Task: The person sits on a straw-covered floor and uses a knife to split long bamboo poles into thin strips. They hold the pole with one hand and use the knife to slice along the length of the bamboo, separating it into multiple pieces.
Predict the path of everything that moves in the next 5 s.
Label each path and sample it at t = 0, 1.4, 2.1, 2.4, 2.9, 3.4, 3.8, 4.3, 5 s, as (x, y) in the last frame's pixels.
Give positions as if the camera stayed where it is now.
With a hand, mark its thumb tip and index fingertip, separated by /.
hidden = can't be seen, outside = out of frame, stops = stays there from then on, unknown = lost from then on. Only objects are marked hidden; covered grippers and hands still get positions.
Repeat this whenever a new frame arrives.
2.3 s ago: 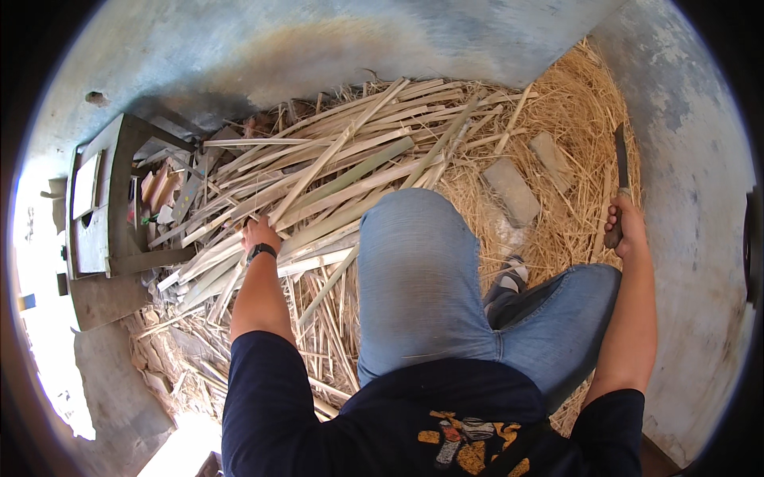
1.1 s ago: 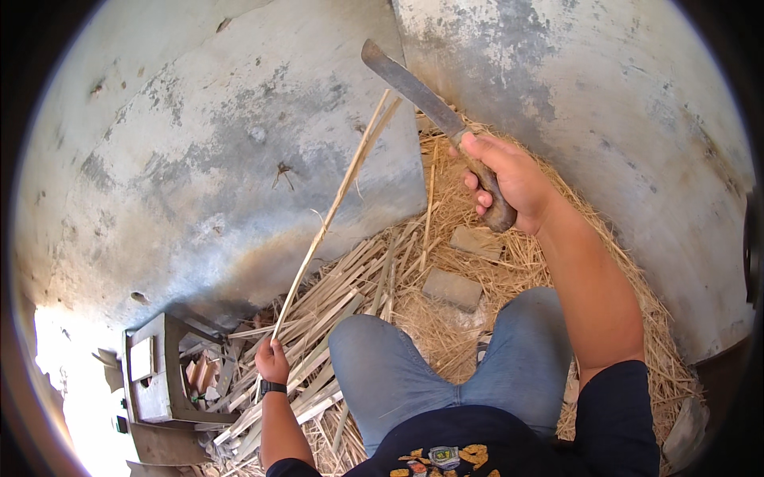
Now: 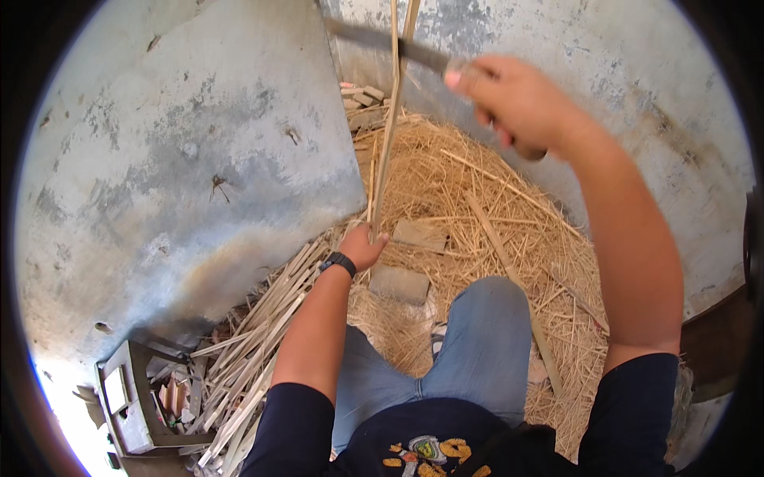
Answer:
machete knife with wooden handle: (432, 60) (433, 100) (442, 110) (432, 82) (519, 176) (477, 108) (430, 51) (450, 43) (450, 105)
long bamboo strip: (392, 119) (408, 126) (415, 136) (392, 172) (365, 169) (384, 214) (381, 136) (421, 158) (415, 194)
left hand: (384, 235)/(370, 227) outside outside outside (386, 166)/(374, 157) (410, 153)/(400, 149) (405, 185)/(388, 175) (400, 238)/(357, 192) (384, 233)/(347, 200)
right hand: (455, 82)/(470, 98) (450, 144)/(474, 126) (452, 153)/(468, 120) (450, 121)/(470, 95) (452, 113)/(472, 126) unknown

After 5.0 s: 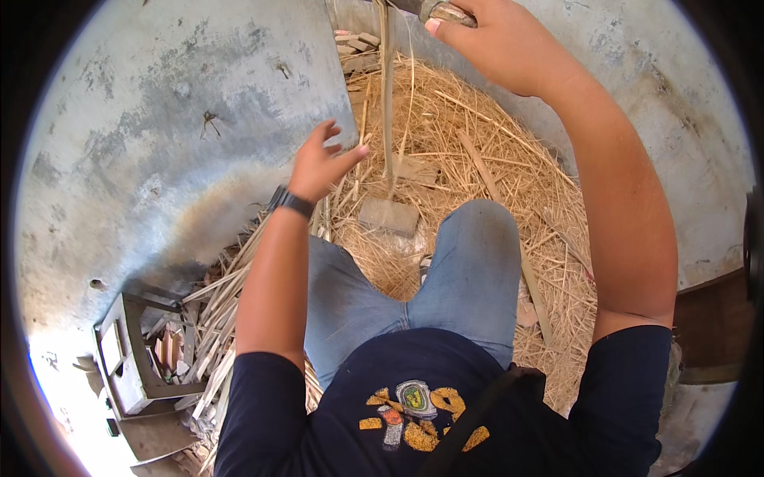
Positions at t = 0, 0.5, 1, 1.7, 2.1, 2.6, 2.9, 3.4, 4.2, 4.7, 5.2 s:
machete knife with wooden handle: (418, 6) (576, 46) (563, 40) (551, 35) (521, 52) (589, 37) (549, 27) outside (509, 1) (538, 22) (543, 22)
long bamboo strip: (387, 83) (390, 85) (418, 88) (407, 91) (411, 83) (427, 84) (407, 68) (424, 40) (432, 45) (415, 55) (406, 68)
left hand: (366, 148)/(331, 120) (403, 76)/(387, 70) (305, 146)/(295, 130) (205, 247)/(203, 241) (206, 258)/(204, 251) (308, 143)/(296, 128) (419, 96)/(393, 73) (420, 72)/(413, 80) (369, 110)/(357, 100) (212, 256)/(210, 253) (215, 306)/(215, 304)
right hand: (444, 20)/(458, 43) outside outside/(506, 5) outside/(496, 3) (466, 9)/(481, 25) outside/(540, 14) outside/(513, 13) outside outside outside outside

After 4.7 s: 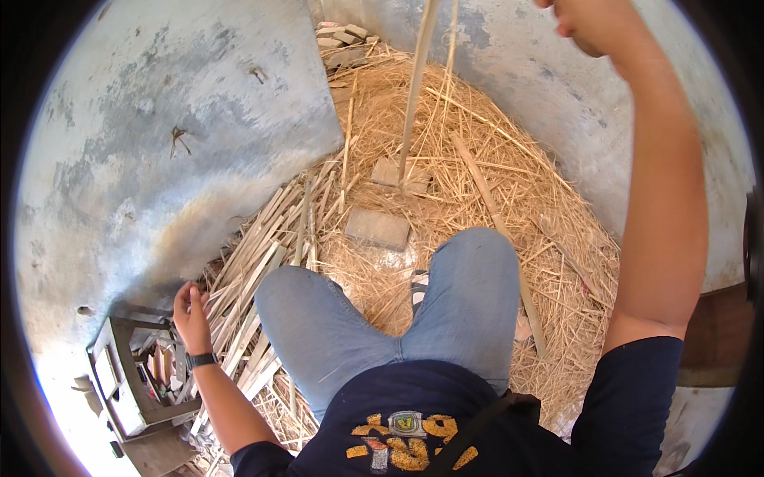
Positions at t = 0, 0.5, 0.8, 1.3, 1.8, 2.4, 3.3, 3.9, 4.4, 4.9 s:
machete knife with wooden handle: (587, 45) (591, 44) (531, 60) (544, 59) (552, 48) (524, 38) outside (534, 69) (521, 64) (573, 49)
long bamboo strip: (418, 72) (404, 86) (384, 91) (398, 95) (403, 97) (392, 88) (400, 40) (408, 92) (397, 101) (401, 108)
left hand: (193, 288)/(191, 283) (202, 335)/(201, 330) (200, 337)/(200, 333) (198, 341)/(199, 337) (199, 342)/(200, 339) (202, 344)/(202, 340) (201, 349)/(202, 345) stops
right hand: outside outside outside outside/(485, 1) outside outside outside outside/(488, 9) outside/(487, 12) outside

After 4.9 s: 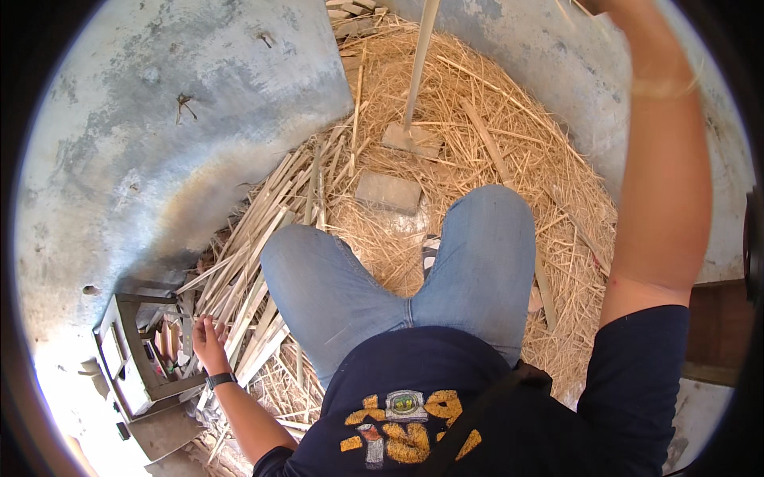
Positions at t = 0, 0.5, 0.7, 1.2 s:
machete knife with wooden handle: (589, 6) (569, 19) (550, 9) (543, 5)

